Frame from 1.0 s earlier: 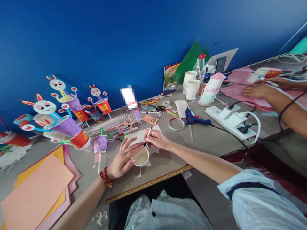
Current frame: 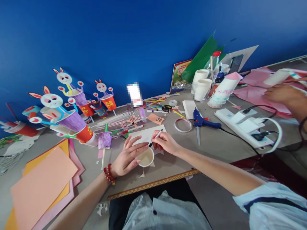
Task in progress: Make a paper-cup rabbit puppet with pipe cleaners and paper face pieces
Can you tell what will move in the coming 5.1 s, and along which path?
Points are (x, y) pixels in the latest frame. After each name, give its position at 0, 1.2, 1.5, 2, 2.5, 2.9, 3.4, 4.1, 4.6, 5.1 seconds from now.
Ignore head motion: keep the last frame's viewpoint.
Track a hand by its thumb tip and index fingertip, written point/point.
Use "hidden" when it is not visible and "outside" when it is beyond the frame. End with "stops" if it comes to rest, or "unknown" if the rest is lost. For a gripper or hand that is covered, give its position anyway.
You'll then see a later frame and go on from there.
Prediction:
black and clear marker pen: (156, 137) (141, 135) (140, 135) (141, 136) (153, 139) (165, 147) (172, 127) (165, 130) stops
white paper cup: (145, 157) (140, 160) (141, 160) (139, 161) (140, 160) (142, 160) (142, 159) (142, 144) (149, 113) (145, 111)
left hand: (140, 160)/(149, 147) (140, 160)/(148, 148) (140, 160)/(148, 148) (139, 161)/(147, 148) (139, 160)/(148, 148) (139, 160)/(148, 148) (143, 170)/(148, 147) (142, 149)/(136, 129) (134, 148)/(136, 141) (132, 150)/(137, 144)
right hand: (152, 140)/(154, 142) (140, 140)/(143, 140) (141, 140)/(143, 142) (142, 140)/(144, 142) (151, 141)/(154, 143) (163, 144)/(165, 148) (179, 130)/(169, 127) (150, 147)/(148, 146) (154, 110)/(153, 112) (153, 112)/(151, 109)

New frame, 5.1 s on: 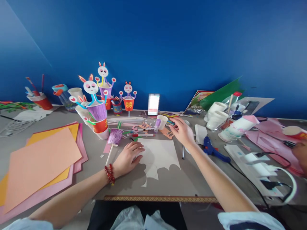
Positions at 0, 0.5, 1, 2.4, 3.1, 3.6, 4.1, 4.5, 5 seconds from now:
white paper sheet with scalloped edge: (158, 155) (154, 159) (157, 159) (146, 136) (142, 131) (140, 130) (133, 127) (135, 131) (135, 130)
black-handled scissors: (177, 127) (177, 127) (177, 127) (177, 127) (174, 125) (191, 133) (156, 166) (156, 159) (155, 161)
left hand: (141, 156)/(146, 152) (142, 163)/(145, 154) (141, 163)/(144, 148) (136, 146)/(138, 145) (136, 146)/(137, 145) (135, 146)/(137, 149) (133, 142)/(135, 142) (138, 145)/(139, 143) (140, 147)/(143, 149)
right hand: (170, 127)/(168, 122) (163, 170)/(159, 146) (161, 156)/(161, 144) (208, 148)/(206, 147) (178, 126)/(178, 126) (188, 138)/(185, 140) (153, 169)/(154, 173) (154, 163)/(153, 167) (153, 166)/(153, 170)

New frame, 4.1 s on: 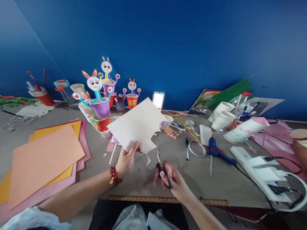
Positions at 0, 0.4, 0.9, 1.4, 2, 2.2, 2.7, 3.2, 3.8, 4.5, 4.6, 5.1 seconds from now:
white paper sheet with scalloped edge: (137, 126) (139, 130) (139, 129) (137, 129) (135, 129) (135, 129) (136, 129) (136, 129) (140, 128) (142, 129) (142, 129) (145, 129)
black-handled scissors: (161, 167) (162, 160) (161, 161) (159, 161) (159, 160) (158, 159) (158, 160) (159, 160) (162, 163) (165, 164) stops
left hand: (138, 142)/(139, 142) (142, 145)/(143, 142) (145, 147)/(147, 149) (145, 149)/(148, 150) (146, 148)/(148, 150) (146, 148)/(149, 151) (145, 147)/(147, 150) (145, 146)/(148, 148) (145, 147)/(148, 150) (146, 149)/(149, 154) (147, 149)/(149, 155) (147, 149)/(147, 151)
right hand: (159, 170)/(159, 174) (160, 164)/(158, 168) (158, 167)/(158, 171) (158, 167)/(157, 170) (157, 165)/(155, 170) (157, 164)/(155, 170) (156, 165)/(154, 172) (157, 164)/(156, 172) (161, 168)/(163, 175) (165, 169)/(167, 175) (166, 169)/(167, 175) (167, 169)/(170, 175)

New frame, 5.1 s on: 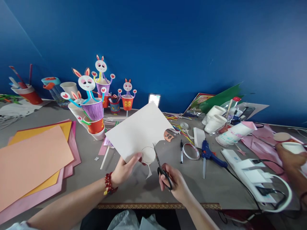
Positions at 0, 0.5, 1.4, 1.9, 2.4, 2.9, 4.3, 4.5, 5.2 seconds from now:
white paper sheet with scalloped edge: (140, 132) (146, 136) (149, 137) (151, 138) (153, 139) (155, 140) (161, 141) (164, 143) (166, 143)
black-handled scissors: (160, 168) (163, 170) (163, 170) (165, 172) (167, 172) (167, 173) (159, 171) stops
small white paper circle: hidden hidden hidden hidden hidden hidden (144, 153) (145, 156) (146, 159)
left hand: (141, 153)/(142, 155) (142, 157)/(142, 159) (143, 156)/(142, 160) (142, 156)/(142, 160) (142, 157)/(142, 160) (143, 158)/(141, 161) (145, 153)/(145, 157) (146, 157)/(147, 161) (146, 160)/(147, 162)
right hand: (161, 174)/(164, 180) (165, 177)/(166, 179) (165, 177)/(168, 179) (167, 178)/(172, 179) (167, 179)/(173, 178) (166, 180)/(173, 178) (163, 174)/(158, 187) (161, 177)/(161, 185) (160, 177)/(160, 179)

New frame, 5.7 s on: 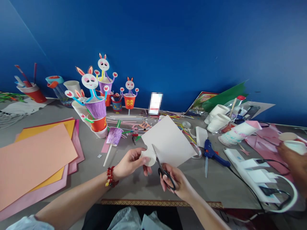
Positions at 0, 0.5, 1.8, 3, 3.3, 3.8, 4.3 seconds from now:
white paper sheet with scalloped edge: (168, 142) (168, 142) (166, 145) (165, 149) (161, 152) (162, 157) (162, 157)
small white paper circle: (149, 157) (148, 157) (145, 155) (145, 156) (144, 153) (144, 155) (145, 155)
left hand: (148, 158)/(149, 160) (148, 157)/(148, 160) (147, 151)/(146, 153) (148, 152)/(145, 155) (146, 150)/(145, 151) (147, 154)/(146, 154) (147, 154)/(145, 156)
right hand: (163, 174)/(163, 178) (164, 173)/(168, 177) (157, 172)/(165, 176) stops

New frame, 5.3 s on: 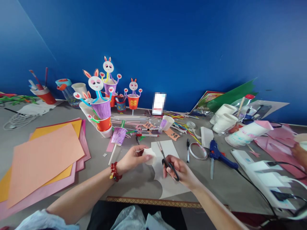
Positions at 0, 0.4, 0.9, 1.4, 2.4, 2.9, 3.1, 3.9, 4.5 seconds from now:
black-handled scissors: (165, 160) (160, 149) (159, 163) (158, 164) (158, 164) (160, 164) stops
small white paper circle: (150, 157) (152, 158) (145, 149) (146, 152) (147, 153) (147, 153) stops
left hand: (152, 157)/(151, 152) (156, 161)/(153, 160) (147, 147)/(148, 145) (149, 151)/(146, 152) (149, 151)/(148, 151) (149, 152)/(148, 151) (150, 152)/(149, 152) (150, 152)/(149, 152) (151, 154)/(150, 155)
right hand: (164, 167)/(166, 166) (154, 159)/(157, 152) (158, 167)/(162, 169) (156, 169)/(160, 171) (157, 169)/(164, 172) (159, 169)/(165, 171) (158, 170)/(165, 171) (158, 170)/(168, 171) (159, 172)/(166, 171)

